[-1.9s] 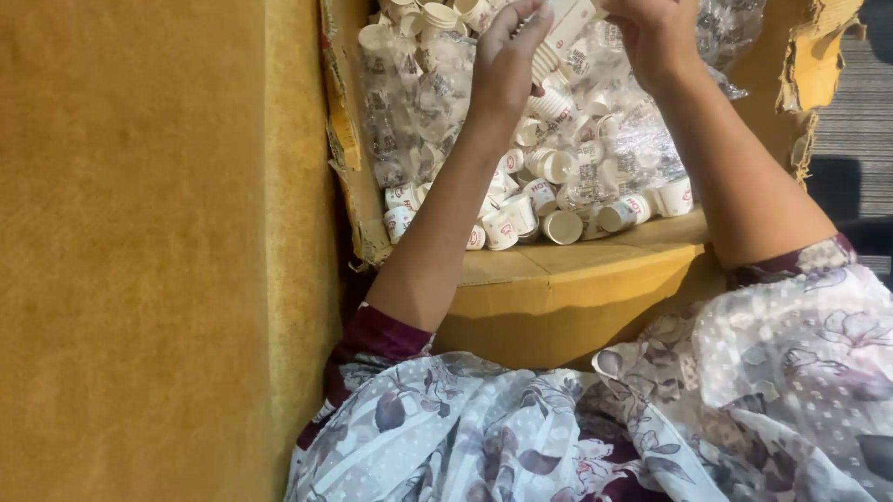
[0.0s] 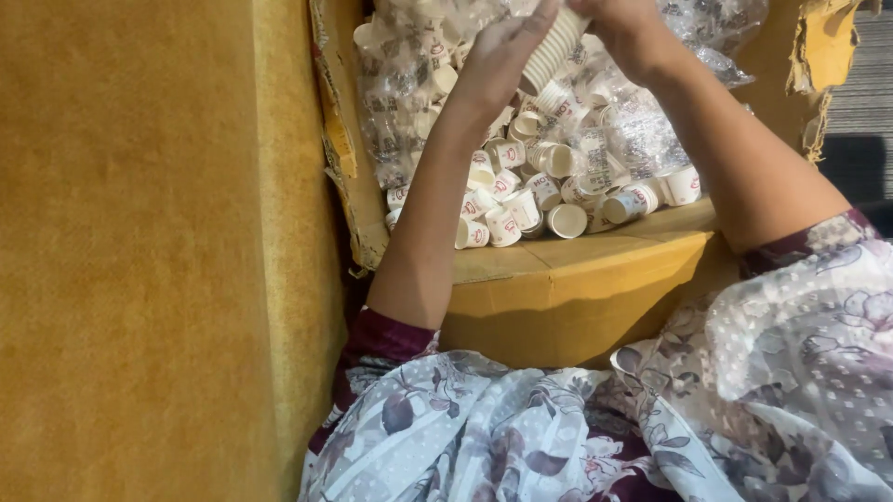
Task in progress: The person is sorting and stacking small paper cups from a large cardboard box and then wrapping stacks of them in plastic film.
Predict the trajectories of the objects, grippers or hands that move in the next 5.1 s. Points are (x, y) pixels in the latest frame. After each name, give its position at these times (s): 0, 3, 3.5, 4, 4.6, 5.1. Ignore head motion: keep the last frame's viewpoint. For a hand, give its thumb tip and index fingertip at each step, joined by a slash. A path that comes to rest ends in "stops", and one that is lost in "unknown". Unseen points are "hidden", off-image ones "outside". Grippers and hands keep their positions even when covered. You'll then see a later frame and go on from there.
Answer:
tall stack of white paper cups: (553, 49) (530, 65) (533, 64) (494, 33) outside (529, 14)
left hand: (538, 9)/(548, 36) (539, 3)/(547, 35) (547, 10)/(537, 5) outside outside outside

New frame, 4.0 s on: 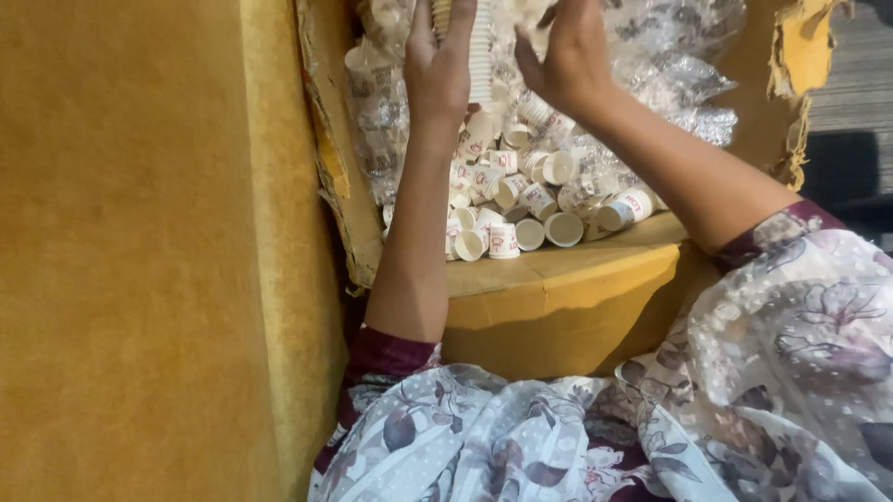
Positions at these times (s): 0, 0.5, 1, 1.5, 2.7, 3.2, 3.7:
tall stack of white paper cups: (470, 49) (476, 2) (501, 31) (503, 46) (510, 66) (526, 57) (521, 56)
left hand: (476, 0)/(473, 13) outside outside/(510, 13) (520, 16)/(488, 3) (506, 26)/outside (544, 46)/outside (554, 45)/(525, 0)

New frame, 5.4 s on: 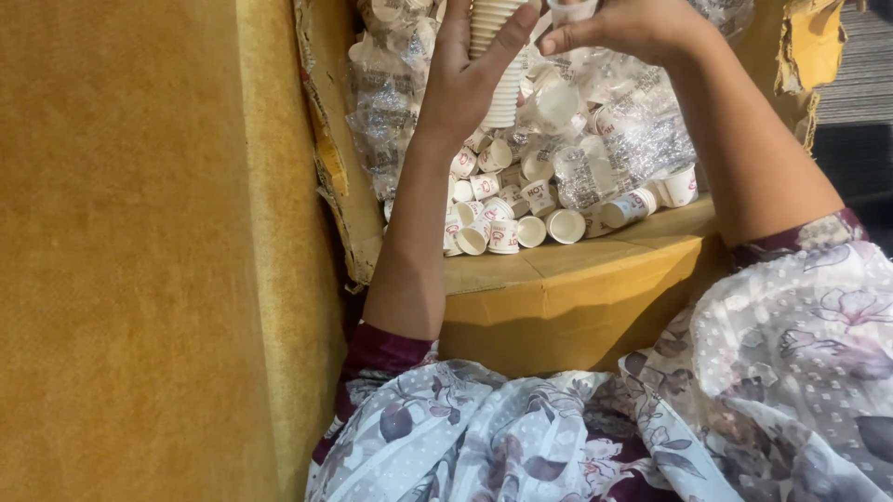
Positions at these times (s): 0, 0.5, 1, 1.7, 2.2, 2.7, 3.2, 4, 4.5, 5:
tall stack of white paper cups: (500, 59) (529, 61) (527, 21) outside outside outside outside stops
clear printed plastic sleeve: hidden hidden hidden (666, 25) (651, 44) (632, 18) (677, 10) (846, 83) (880, 219) (873, 240)
left hand: (520, 19)/outside (557, 76)/outside (563, 35)/outside (621, 55)/outside (627, 55)/(610, 18) outside outside outside outside outside

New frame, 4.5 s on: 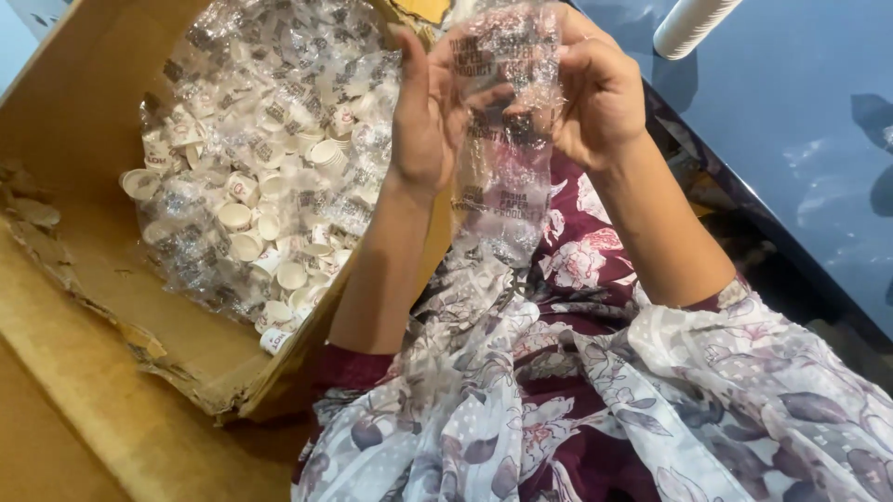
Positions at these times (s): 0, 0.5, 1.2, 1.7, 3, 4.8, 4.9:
tall stack of white paper cups: (694, 24) (694, 24) (694, 24) (694, 24) (694, 24) (722, 10) (726, 3)
clear printed plastic sleeve: (502, 132) (534, 137) (201, 149) hidden hidden hidden hidden
clear printed plastic sleeve: hidden hidden hidden (323, 99) (556, 88) outside outside
left hand: (417, 44)/(484, 16) (509, 59)/(517, 64) (272, 93)/(261, 93) (288, 80)/(286, 78) (464, 81)/(489, 78) outside outside
right hand: (562, 48)/(515, 15) (598, 51)/(586, 63) (497, 84)/(499, 69) (489, 94)/(490, 79) (483, 134)/(478, 102) unknown

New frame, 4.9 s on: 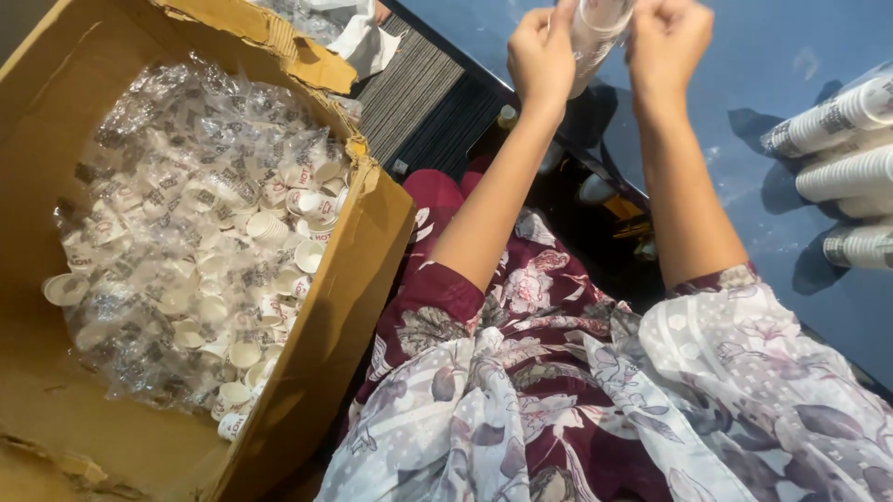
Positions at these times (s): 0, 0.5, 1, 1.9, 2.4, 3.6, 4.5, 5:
tall stack of white paper cups: (597, 35) (546, 114) (524, 266) (524, 232) (523, 242) (520, 243) (486, 180) (420, 179)
clear printed plastic sleeve: (597, 31) (546, 114) (525, 260) (526, 228) (527, 240) (522, 243) (488, 177) (422, 179)
left hand: (567, 1)/(564, 22) (544, 84)/(530, 80) (506, 177)/(483, 164) (479, 157)/(485, 154) (471, 158)/(490, 168) (449, 154)/(480, 158) (435, 146)/(463, 144) (447, 140)/(466, 137)
right hand: outside/(639, 24) (599, 57)/(592, 74) (520, 155)/(526, 175) (549, 100)/(532, 136) (511, 117)/(504, 144) (497, 129)/(482, 114) (500, 171)/(485, 136) (498, 154)/(488, 142)

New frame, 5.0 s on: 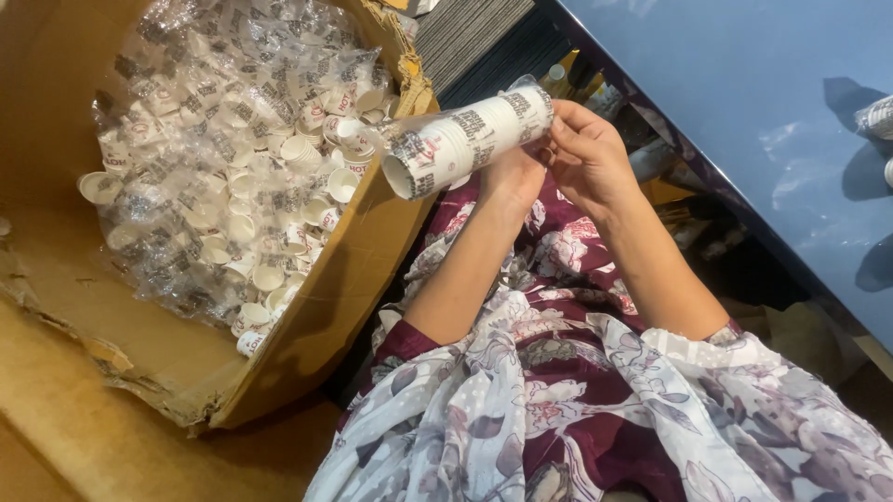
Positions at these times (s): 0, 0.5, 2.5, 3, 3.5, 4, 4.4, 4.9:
tall stack of white paper cups: (467, 139) (475, 158) hidden hidden hidden hidden hidden hidden
left hand: (500, 99)/(520, 98) (512, 92)/(539, 98) (529, 84)/(568, 84) (81, 178)/(106, 171) (167, 207)/(175, 205) (186, 210)/(187, 211) (187, 207)/(187, 207) (180, 210)/(184, 212)
right hand: (557, 120)/(547, 106) (587, 107)/(560, 98) unknown

